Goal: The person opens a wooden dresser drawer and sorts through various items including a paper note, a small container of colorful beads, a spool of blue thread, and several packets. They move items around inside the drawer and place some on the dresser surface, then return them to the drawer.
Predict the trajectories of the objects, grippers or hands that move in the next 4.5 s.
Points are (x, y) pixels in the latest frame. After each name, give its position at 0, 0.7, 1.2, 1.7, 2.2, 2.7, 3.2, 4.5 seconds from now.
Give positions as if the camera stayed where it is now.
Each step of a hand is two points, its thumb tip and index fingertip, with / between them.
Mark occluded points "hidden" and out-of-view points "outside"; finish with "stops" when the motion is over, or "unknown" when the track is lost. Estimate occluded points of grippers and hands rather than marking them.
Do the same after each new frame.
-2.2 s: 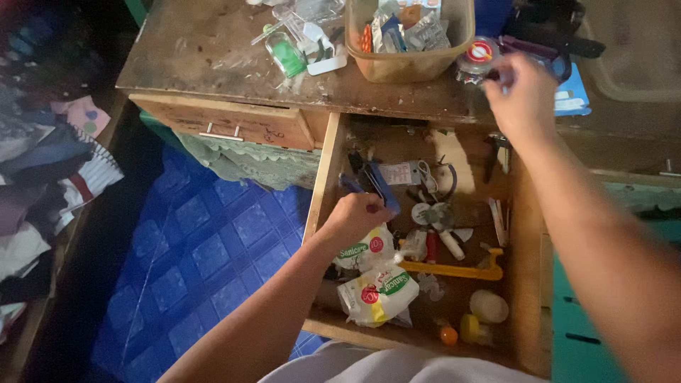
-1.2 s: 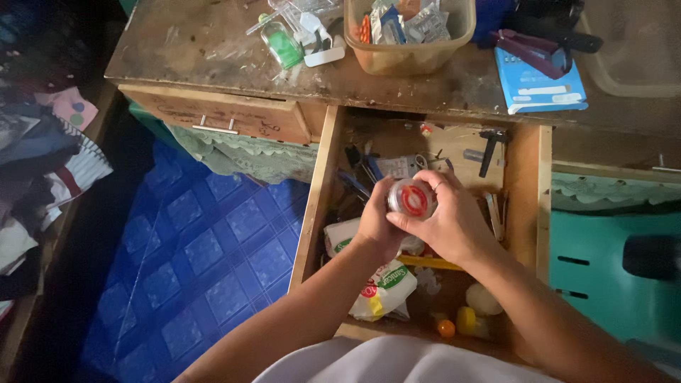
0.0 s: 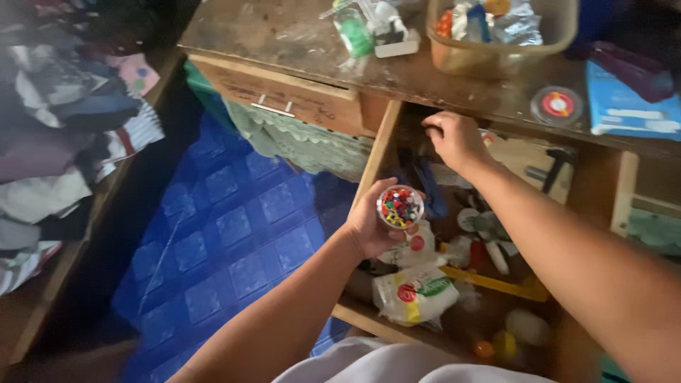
small orange piece: hidden hidden (423, 188) (415, 204) (396, 101) outside stops
left hand: (392, 179)/(421, 196) (391, 173)/(416, 191) (390, 172)/(415, 185) (391, 173)/(414, 188) (388, 185)/(406, 202) (385, 185)/(400, 203) (384, 187)/(397, 204) (392, 180)/(419, 179)
right hand: (430, 132)/(426, 123) (420, 128)/(419, 127) (421, 170)/(420, 163) (413, 201)/(423, 188) (400, 93)/(399, 84) (422, 168)/(419, 163) (432, 146)/(436, 140) (436, 148)/(433, 147)

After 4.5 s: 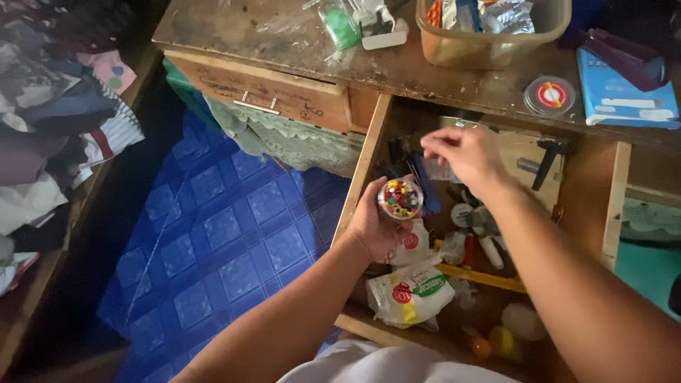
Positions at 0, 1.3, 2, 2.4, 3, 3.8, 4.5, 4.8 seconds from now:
clear round container of colorful pins: (400, 199) (398, 213) (401, 237) (402, 239) (397, 225) (392, 215) (436, 212) (432, 216)
black T-shaped razor: (547, 160) (547, 160) (547, 160) (547, 160) (547, 160) (528, 151) hidden hidden
round white plug adapter: hidden hidden (488, 227) (483, 235) (499, 245) stops
left hand: (383, 178)/(412, 177) (384, 187)/(416, 190) (391, 207)/(423, 213) (392, 211)/(422, 216) (385, 202)/(414, 203) (378, 194)/(409, 192) (412, 190)/(440, 187) (413, 190)/(441, 192)
right hand: (428, 145)/(425, 144) (446, 176)/(453, 171) (443, 258)/(444, 249) (505, 258)/(487, 229) (520, 218)/(514, 205) (545, 150)/(544, 144) (465, 198)/(462, 192) (515, 192)/(515, 185)

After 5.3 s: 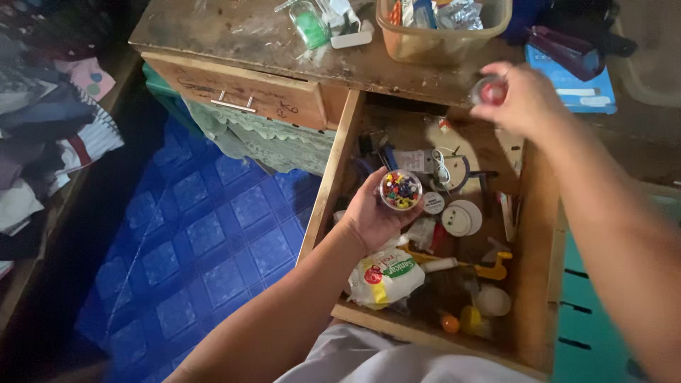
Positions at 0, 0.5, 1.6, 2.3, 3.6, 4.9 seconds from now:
clear round container of colorful pins: (400, 190) (428, 184) (482, 175) (476, 184) (499, 171) (516, 166)
round clear lid with red label: (491, 91) (437, 181) (483, 178) (480, 189) hidden (519, 163)
coiled white cable: (441, 166) (441, 166) (441, 166) (441, 166) (441, 166) (479, 149)
left hand: (382, 169)/(406, 177) (409, 162)/(435, 167) (457, 150)/(483, 162) (458, 161)/(476, 168) (380, 200)/(389, 187) (397, 190)/(398, 182)
right hand: (468, 117)/(476, 74) (432, 208)/(420, 161) (472, 198)/(488, 146) (469, 204)/(491, 167) (505, 158)/(501, 143) (493, 174)/(487, 169)

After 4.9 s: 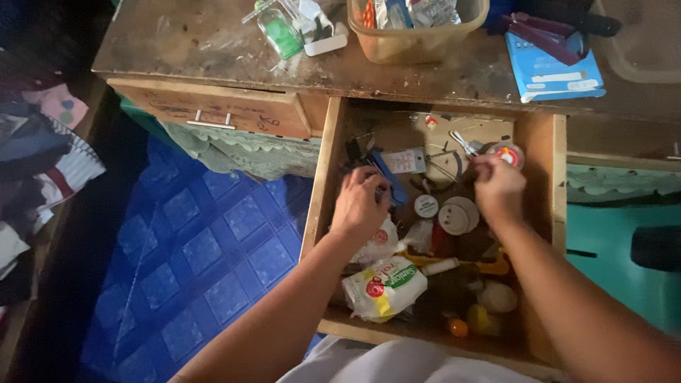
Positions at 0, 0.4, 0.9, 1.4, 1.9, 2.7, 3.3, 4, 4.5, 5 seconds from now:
small clear packet with printed card: (404, 162) (404, 162) (404, 162) (411, 159) (406, 134) (393, 157) (413, 169) (427, 197) (422, 194) (422, 194)
curved green mosquito coil piece: hidden hidden hidden hidden hidden (476, 134) (485, 136) (444, 150) hidden hidden
curved dark purple mosquito coil piece: hidden hidden (435, 182) (427, 181) (470, 175) (485, 185) (494, 184) (457, 179) (394, 208) (378, 245)
left hand: (384, 195)/(384, 186) (374, 192)/(376, 183) (371, 188)/(374, 181) (398, 166)/(397, 153) (401, 129)/(404, 119) (376, 142)/(404, 137) (409, 169)/(413, 157) (444, 172)/(443, 176) (395, 191)/(397, 198) (380, 201)/(385, 206)
right hand: (480, 166)/(474, 162) (460, 169)/(459, 160) (436, 188)/(434, 170) (425, 198)/(430, 175) (464, 192)/(457, 184) (496, 176)/(482, 157) (501, 176)/(486, 169) (460, 194)/(457, 188) (434, 174)/(434, 171) (388, 138)/(374, 129)

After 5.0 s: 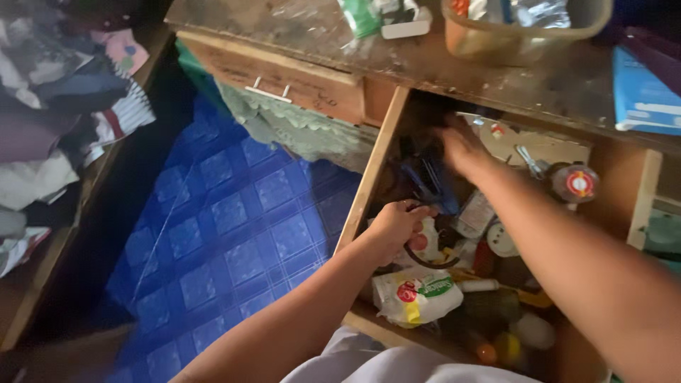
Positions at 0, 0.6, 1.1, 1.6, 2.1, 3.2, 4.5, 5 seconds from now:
slim blue and metal tool: (416, 182) (416, 182) (416, 182) (416, 182) (416, 182) (463, 158) hidden hidden
curved dark purple mosquito coil piece: (428, 262) hidden hidden (328, 38) stops
thin dark mosquito coil piece: hidden hidden hidden hidden hidden hidden (352, 19) outside
left hand: (427, 207)/(432, 214) (350, 35)/(355, 45) outside (417, 69)/(428, 62) outside (376, 150)/(375, 155) stops
right hand: (444, 139)/(430, 127) (461, 150)/(452, 143) (454, 125)/(455, 119) (427, 79)/(426, 66) (469, 117)/(467, 111) (438, 176)/(447, 162) (363, 57)/(367, 47) (401, 109)/(398, 110)

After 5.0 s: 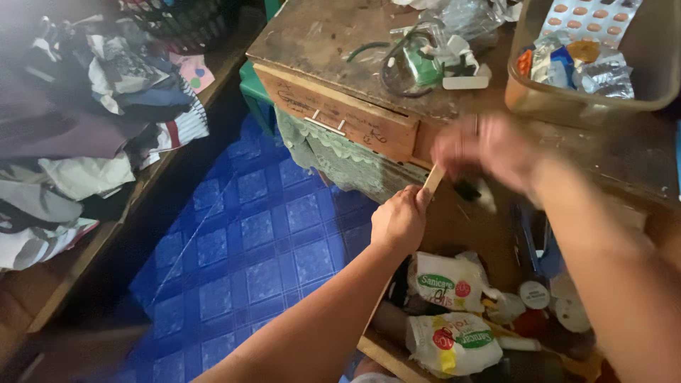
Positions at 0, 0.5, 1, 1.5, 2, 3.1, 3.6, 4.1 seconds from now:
purple spiral mosquito coil: hidden hidden (530, 231) (535, 234) (554, 245) (488, 239) stops
smaller white Sanicare cotton pack: (448, 283) (448, 283) (448, 283) (448, 283) (448, 283) (438, 274) (512, 259) (515, 266)
right hand: (455, 159)/(451, 159) (495, 259)/(500, 247) (570, 233)/(568, 226) (572, 235)/(571, 227) (582, 244)/(584, 231) (458, 282)/(465, 259) (527, 272)/(536, 252) (448, 363)/(440, 319)

